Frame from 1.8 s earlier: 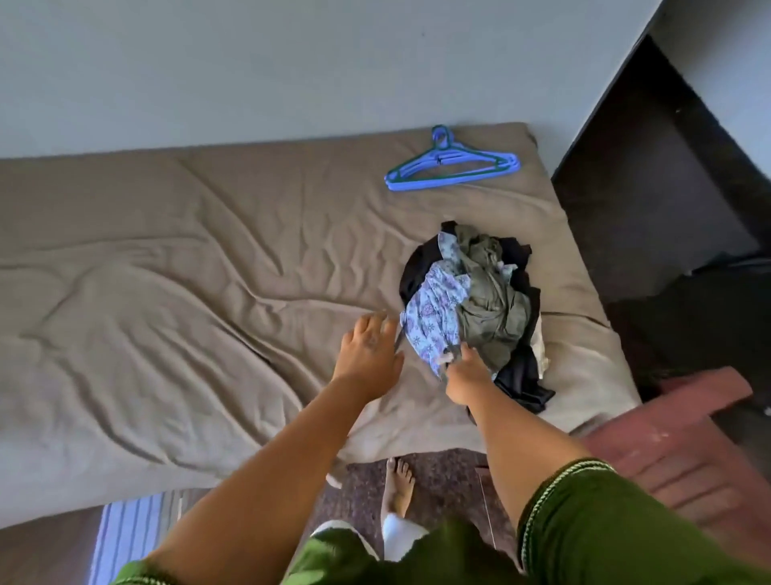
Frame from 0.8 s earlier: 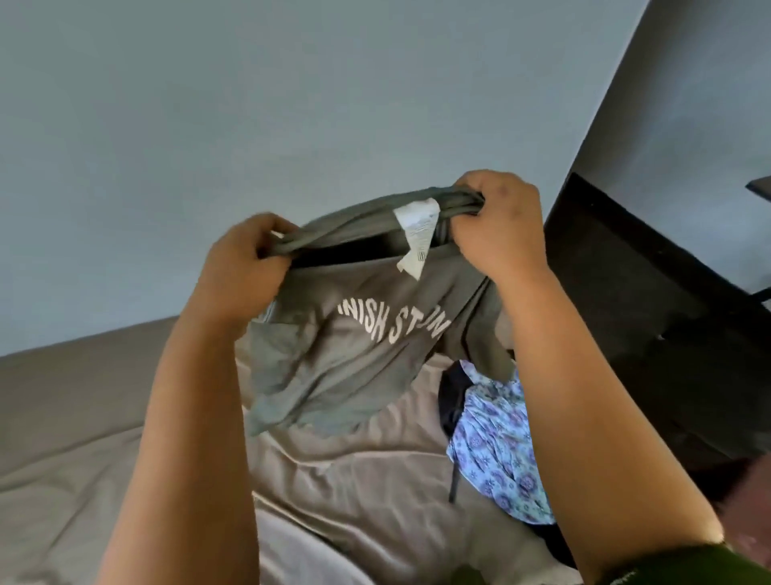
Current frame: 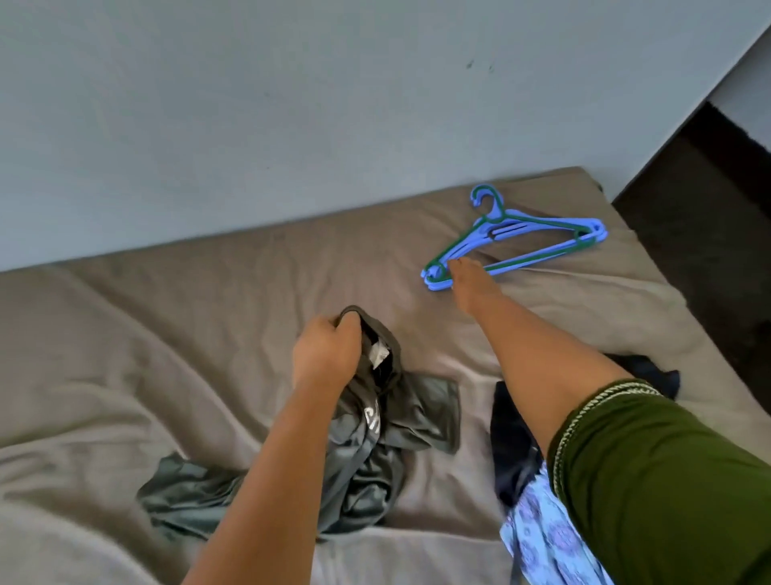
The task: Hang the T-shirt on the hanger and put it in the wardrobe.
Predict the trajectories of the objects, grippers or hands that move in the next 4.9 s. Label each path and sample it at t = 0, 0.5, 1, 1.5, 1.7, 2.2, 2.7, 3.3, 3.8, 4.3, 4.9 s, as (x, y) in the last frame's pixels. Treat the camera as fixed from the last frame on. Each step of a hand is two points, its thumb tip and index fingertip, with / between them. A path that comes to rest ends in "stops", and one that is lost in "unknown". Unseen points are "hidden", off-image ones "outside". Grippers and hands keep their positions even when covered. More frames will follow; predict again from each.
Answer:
olive green T-shirt: (355, 452) (355, 435) outside hidden hidden hidden hidden hidden hidden hidden hidden
green plastic hanger: (512, 241) (491, 231) (510, 567) hidden hidden hidden hidden hidden hidden hidden hidden
left hand: (348, 318)/(351, 344) (348, 330)/(361, 349) (367, 237)/(394, 275) unknown
right hand: (460, 278)/(454, 265) (461, 261)/(458, 262) (481, 394)/(528, 288) unknown

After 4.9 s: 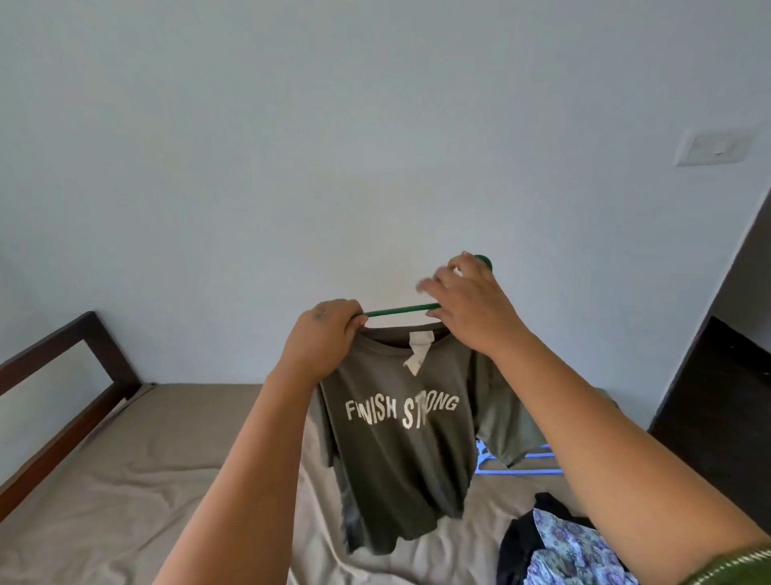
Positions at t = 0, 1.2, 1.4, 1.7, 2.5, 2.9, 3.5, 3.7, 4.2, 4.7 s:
olive green T-shirt: (404, 422) (400, 423) (395, 430) (415, 482) hidden hidden hidden hidden hidden hidden
green plastic hanger: (416, 309) (429, 288) (432, 294) (468, 349) hidden hidden hidden hidden hidden hidden
left hand: (360, 313)/(356, 323) (332, 311)/(325, 315) (312, 348)/(308, 334) (275, 407)/(281, 413) unknown
right hand: (430, 312)/(425, 289) (493, 319)/(493, 325) (507, 325)/(509, 335) (563, 387)/(560, 398) unknown

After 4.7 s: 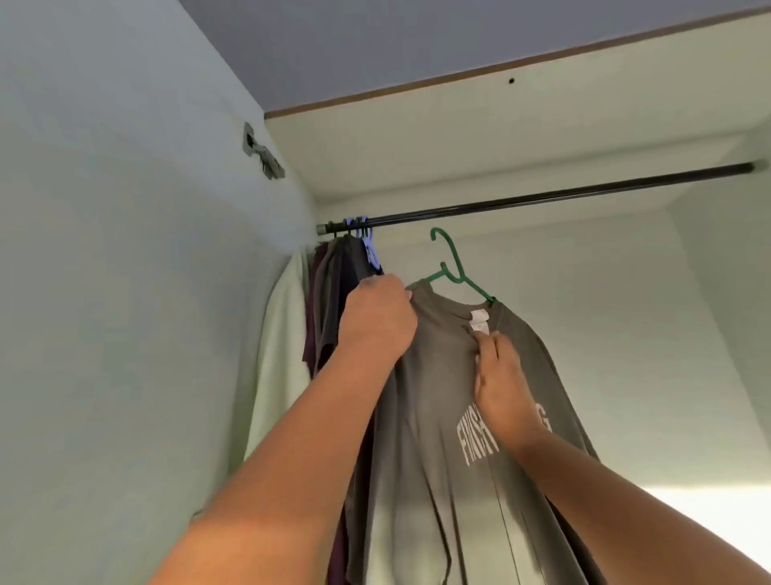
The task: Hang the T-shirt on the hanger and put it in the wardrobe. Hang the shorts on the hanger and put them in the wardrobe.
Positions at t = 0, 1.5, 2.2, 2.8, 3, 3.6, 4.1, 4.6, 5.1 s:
olive green T-shirt: (464, 440) (386, 364) outside hidden hidden hidden hidden hidden hidden
green plastic hanger: (452, 275) (400, 264) hidden hidden hidden hidden hidden hidden hidden
left hand: (402, 285)/(391, 298) (373, 284)/(360, 239) outside unknown
right hand: (483, 362)/(477, 331) (393, 309)/(395, 284) outside unknown

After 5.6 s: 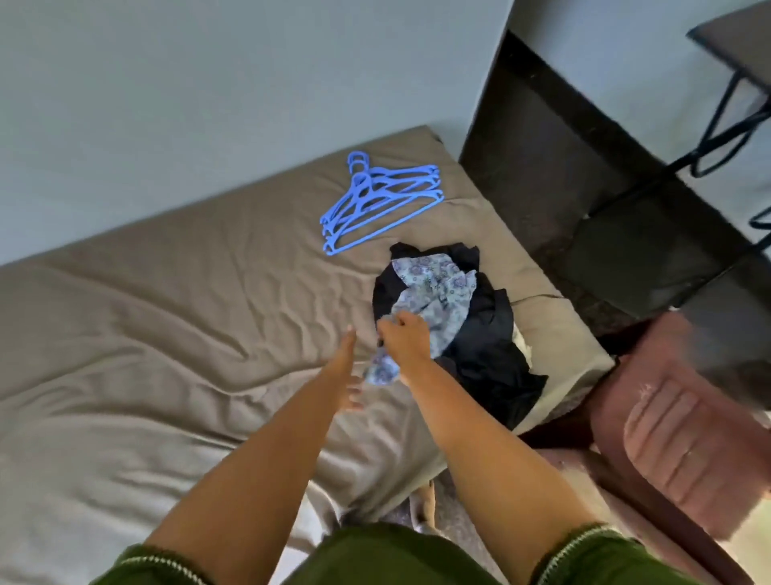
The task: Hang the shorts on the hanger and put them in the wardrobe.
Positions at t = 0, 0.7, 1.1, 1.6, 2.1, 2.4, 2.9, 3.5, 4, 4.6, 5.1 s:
blue floral shorts: (428, 308) (216, 224) (110, 237) (141, 188) (61, 206) (74, 181) (76, 116) (46, 143) (9, 99) (33, 109) (75, 94)
left hand: (360, 327)/(371, 359) (120, 193)/(101, 155) outside outside unknown
right hand: (383, 328)/(389, 333) (103, 99)/(158, 105) outside unknown

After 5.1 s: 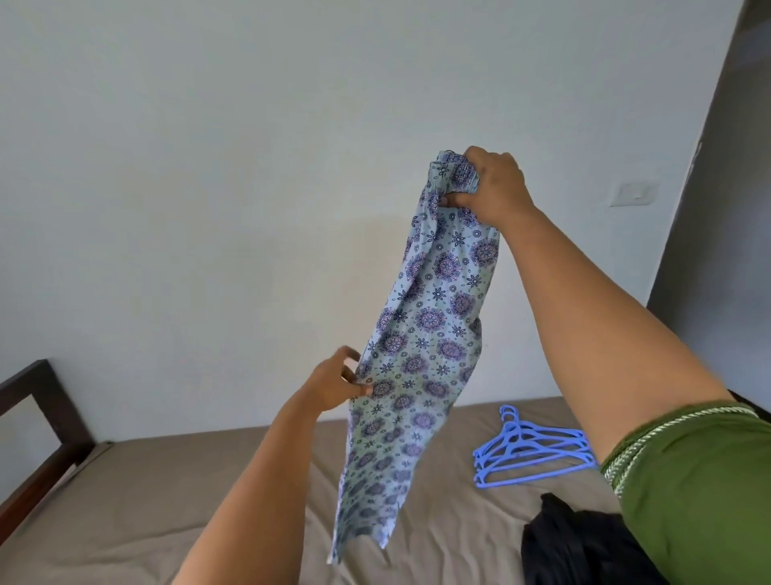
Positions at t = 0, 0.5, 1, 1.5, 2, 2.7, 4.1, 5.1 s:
blue floral shorts: (419, 350) (418, 466) (403, 458) (399, 407) (393, 413) (403, 404) (568, 522) (565, 464)
blue plastic hanger: (530, 458) (530, 458) (530, 458) (530, 458) (530, 458) (530, 458) (530, 458) (509, 416)
left hand: (374, 391)/(360, 372) (398, 380)/(424, 390) (409, 388)/(383, 371) (335, 330)/(338, 350) (358, 344)/(351, 318) (367, 329)/(362, 329) (517, 487)/(503, 485) (478, 458)/(480, 458)
right hand: (440, 198)/(463, 176) (422, 336)/(445, 299) (459, 404)/(439, 425) (424, 335)/(427, 336) (420, 321)/(457, 302) (428, 346)/(446, 320) (579, 477)/(578, 483) (576, 448)/(567, 444)

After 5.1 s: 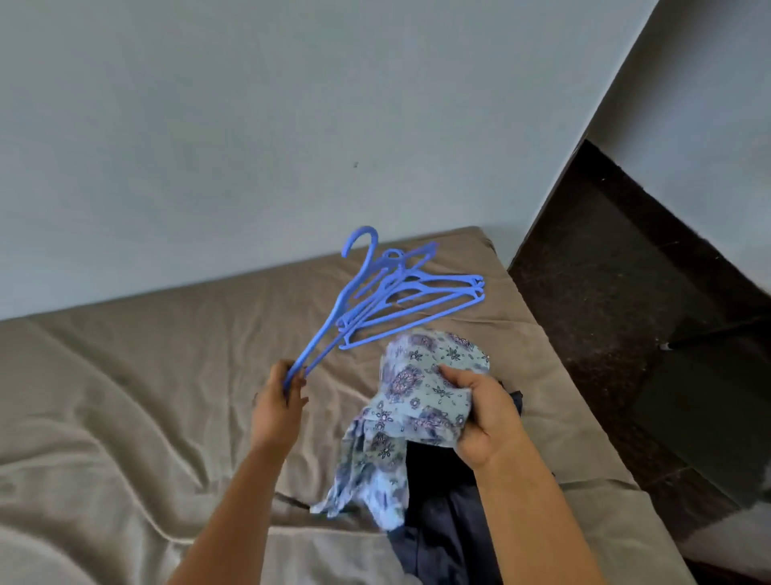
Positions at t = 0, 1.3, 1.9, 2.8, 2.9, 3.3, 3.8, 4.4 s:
blue floral shorts: (410, 410) (228, 332) (197, 553) (24, 569) (30, 537) (14, 583) outside (45, 514)
blue plastic hanger: (355, 302) (273, 273) (310, 274) (141, 274) (140, 278) (143, 279) (114, 283) (119, 293)
left hand: (297, 376)/(301, 373) outside (38, 440)/outside outside outside outside outside outside
right hand: (436, 377)/(421, 373) (143, 228)/(187, 292) (233, 353)/(214, 329) (48, 411)/(59, 400) (31, 412)/(67, 379) (42, 408)/(86, 370) outside/(73, 347) (35, 360)/(117, 322)

